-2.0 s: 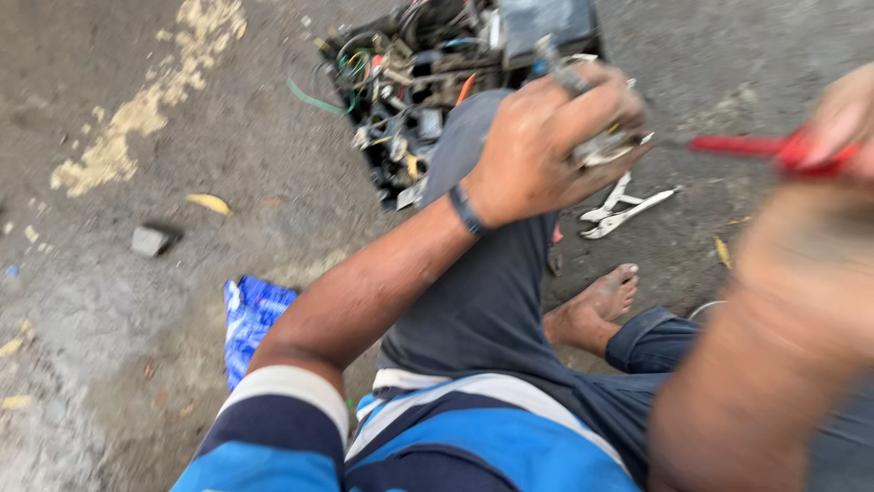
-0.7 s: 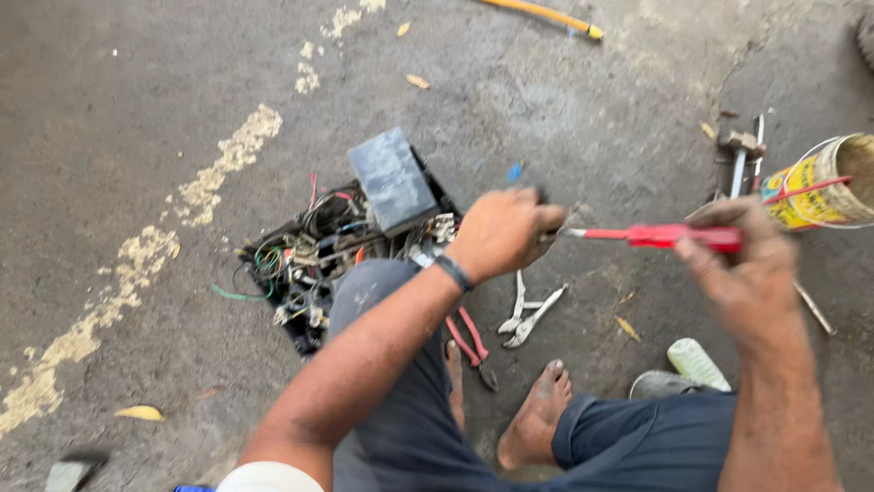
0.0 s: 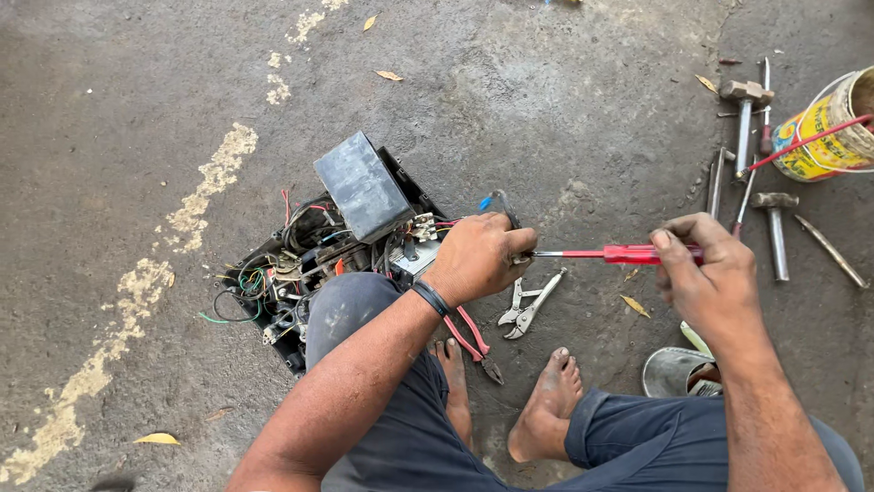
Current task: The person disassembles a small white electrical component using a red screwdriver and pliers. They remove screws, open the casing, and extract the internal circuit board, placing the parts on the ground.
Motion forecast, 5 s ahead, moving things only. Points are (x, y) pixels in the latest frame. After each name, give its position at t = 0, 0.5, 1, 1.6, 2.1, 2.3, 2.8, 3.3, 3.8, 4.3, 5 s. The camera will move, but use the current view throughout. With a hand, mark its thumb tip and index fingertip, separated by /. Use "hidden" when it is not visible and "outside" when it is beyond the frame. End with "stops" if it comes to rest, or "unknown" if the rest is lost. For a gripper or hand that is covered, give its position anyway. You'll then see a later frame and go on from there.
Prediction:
red screwdriver: (617, 254) (621, 247) (638, 242) (643, 251) (694, 256) (661, 256) (671, 251) (592, 249) (585, 255) (597, 255) (569, 272)
white electrical component with blue-plug cable: (516, 253) (521, 249) (516, 249) (515, 259) (511, 252) (514, 247) (505, 284) (500, 249) (539, 226) (552, 227) (510, 236)
left hand: (530, 263)/(520, 248) (530, 259)/(522, 247) (533, 257)/(530, 241) (536, 268)/(533, 249) (532, 271)/(532, 245) (533, 260)/(532, 238) (544, 270)/(553, 257) (513, 207)/(528, 204) (470, 185)/(477, 182) (476, 217)/(468, 211) (512, 217)/(517, 195)
right hand: (654, 242)/(662, 235) (652, 247)/(670, 227) (681, 242)/(711, 231) (666, 247)/(711, 214) (679, 243)/(688, 242) (641, 242)/(645, 242) (704, 238)/(693, 241) (549, 255)/(562, 243) (541, 241)/(550, 241) (553, 243)/(567, 238) (532, 270)/(549, 247)

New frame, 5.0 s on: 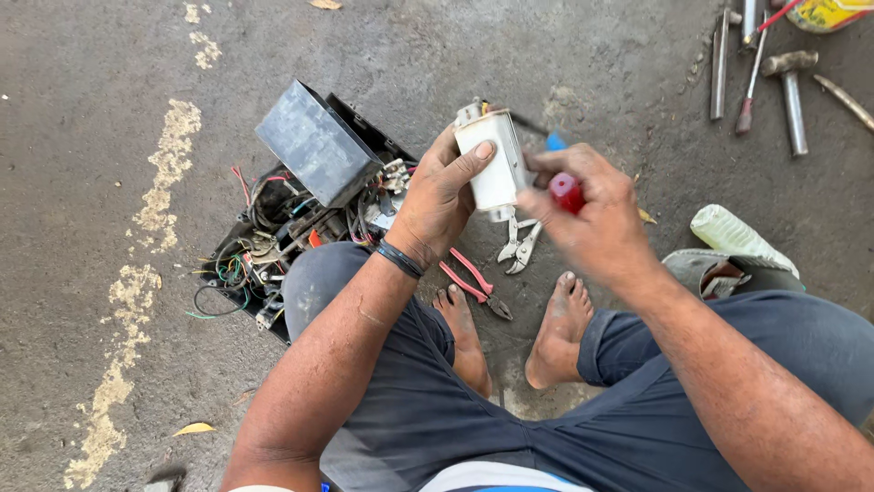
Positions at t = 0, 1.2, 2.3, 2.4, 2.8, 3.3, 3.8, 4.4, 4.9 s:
red screwdriver: (564, 191) (576, 180) (609, 153) (586, 149) (598, 133) (602, 154) (576, 170) (585, 176) (600, 215)
white electrical component with blue-plug cable: (492, 161) (468, 162) (519, 177) (527, 185) (534, 184) (516, 167) (519, 179) stops
left hand: (488, 140)/(494, 110) (476, 158)/(487, 140) (515, 214)/(531, 127) (519, 221)/(546, 130) (531, 217)/(550, 127) (516, 187)/(521, 136) (516, 193)/(516, 151) (524, 195)/(519, 154) (529, 180)/(517, 137)
right hand: (521, 198)/(537, 166) (565, 214)/(585, 171) (566, 172)/(579, 156) (547, 172)/(562, 157) (552, 159)/(565, 151) (543, 203)/(570, 152) (539, 215)/(582, 163) (549, 218)/(600, 186) (537, 244)/(559, 195)

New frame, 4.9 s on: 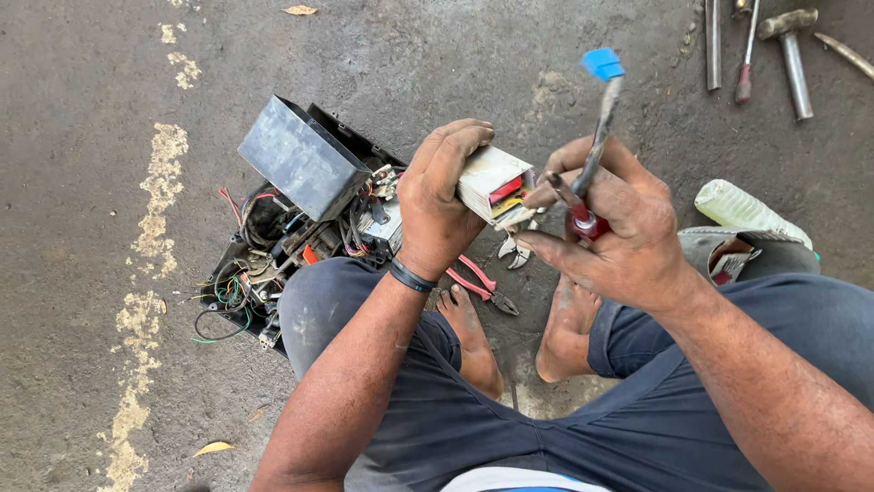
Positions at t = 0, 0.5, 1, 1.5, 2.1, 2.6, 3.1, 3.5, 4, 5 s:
red screwdriver: (579, 212) (570, 220) (585, 233) (626, 144) (589, 150) (599, 156) (602, 156) (584, 167) (553, 211) (656, 143)
white electrical component with blue-plug cable: (492, 183) (491, 185) (494, 183) (528, 181) (525, 180) (520, 187) (535, 182) (519, 153) (481, 141) (502, 193)
left hand: (507, 178)/(487, 136) (512, 176)/(495, 138) (507, 173)/(491, 133) (547, 224)/(525, 161) (544, 238)/(529, 175) (540, 242)/(531, 176) (518, 191)/(535, 140) (532, 201)/(512, 116) (485, 146)/(471, 101) (527, 207)/(518, 157)
right hand: (518, 246)/(535, 195) (517, 246)/(524, 208) (530, 249)/(535, 217) (571, 159)/(574, 140) (559, 161)/(553, 158) (605, 132)/(572, 161) (580, 138)/(564, 151) (573, 139)/(553, 163) (534, 176)/(532, 180) (674, 121)/(759, 92)

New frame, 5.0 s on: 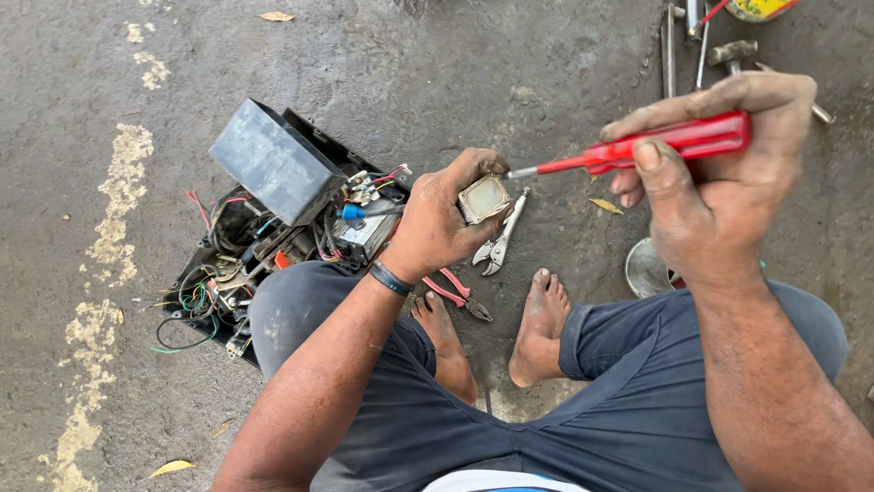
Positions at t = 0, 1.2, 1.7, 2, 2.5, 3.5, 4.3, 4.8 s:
red screwdriver: (628, 153) (637, 144) (627, 157) (633, 149) (649, 159) (656, 156) (634, 164) (637, 144)
white electrical component with blue-plug cable: (483, 200) (496, 209) (494, 210) (497, 210) (505, 221) (532, 239) (538, 238) (532, 228)
left hand: (507, 213)/(499, 165) (517, 229)/(516, 177) (514, 225)/(509, 176) (522, 217)/(505, 179) (535, 231)/(519, 193) (555, 253)/(544, 208) (557, 253)/(550, 204) (563, 243)/(545, 198)
right hand: (645, 133)/(716, 110) (641, 127)/(715, 100) (638, 126)/(701, 121) (741, 131)/(683, 149) (821, 101)/(694, 170) (740, 92)/(668, 141) (686, 87)/(653, 114) (761, 44)/(710, 66)

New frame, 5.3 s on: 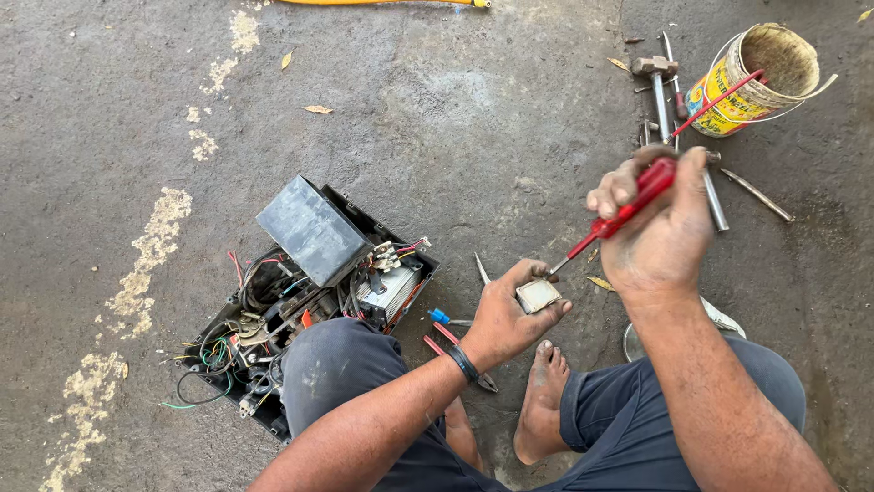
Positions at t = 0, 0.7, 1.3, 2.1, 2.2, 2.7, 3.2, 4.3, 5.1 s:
red screwdriver: (617, 216) (615, 221) (631, 238) (619, 233) (641, 245) (606, 229) (616, 222) (599, 232) (605, 228)
white electrical component with blue-plug cable: (537, 294) (532, 304) (533, 307) (519, 296) (523, 303) (495, 293) (503, 287) (495, 274) (499, 269)
left hand: (567, 309)/(549, 279) (561, 315)/(544, 282) (555, 317)/(545, 281) (546, 311)/(535, 276) (541, 310)/(532, 273) (521, 297)/(510, 265) (523, 299)/(519, 259) (517, 283)/(505, 247) (521, 279)/(507, 243)
right hand: (710, 159)/(644, 170) (695, 155)/(647, 197) (729, 161)/(659, 207) (720, 177)/(671, 211) (720, 172)/(661, 213) (667, 163)/(621, 194) (652, 157)/(622, 191) (618, 216)/(629, 209) (631, 211)/(642, 200)

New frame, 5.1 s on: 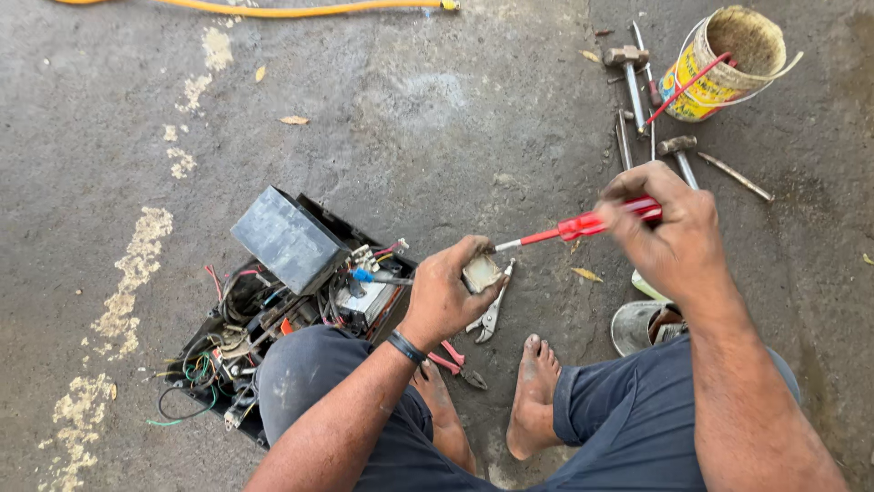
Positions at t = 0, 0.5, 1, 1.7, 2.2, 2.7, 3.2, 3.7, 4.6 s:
red screwdriver: (580, 225) (587, 220) (587, 213) (551, 243) (553, 246) (581, 228) (565, 224) (589, 225) (443, 280)
white electrical component with blue-plug cable: (481, 272) (490, 274) (492, 271) (489, 270) (500, 278) (477, 247) (327, 276) (398, 272) (309, 243)
grey open plastic box: (288, 241) (288, 241) (288, 241) (288, 241) (288, 241) (288, 241) (285, 238) (424, 188) (253, 244)
left hand: (503, 280)/(487, 246) (516, 287)/(499, 252) (522, 284)/(505, 251) (517, 293)/(511, 264) (531, 306)/(518, 279) (496, 270)/(477, 240) (359, 268)/(344, 253) (409, 277)/(388, 252) (340, 240)/(300, 230)
right hand: (605, 207)/(615, 195) (601, 195)/(622, 174) (598, 198)/(622, 170) (520, 259)/(521, 244) (517, 266)/(522, 256) (540, 235)/(548, 227) (528, 229)/(530, 220) (547, 226)/(552, 217) (437, 287)/(436, 276)

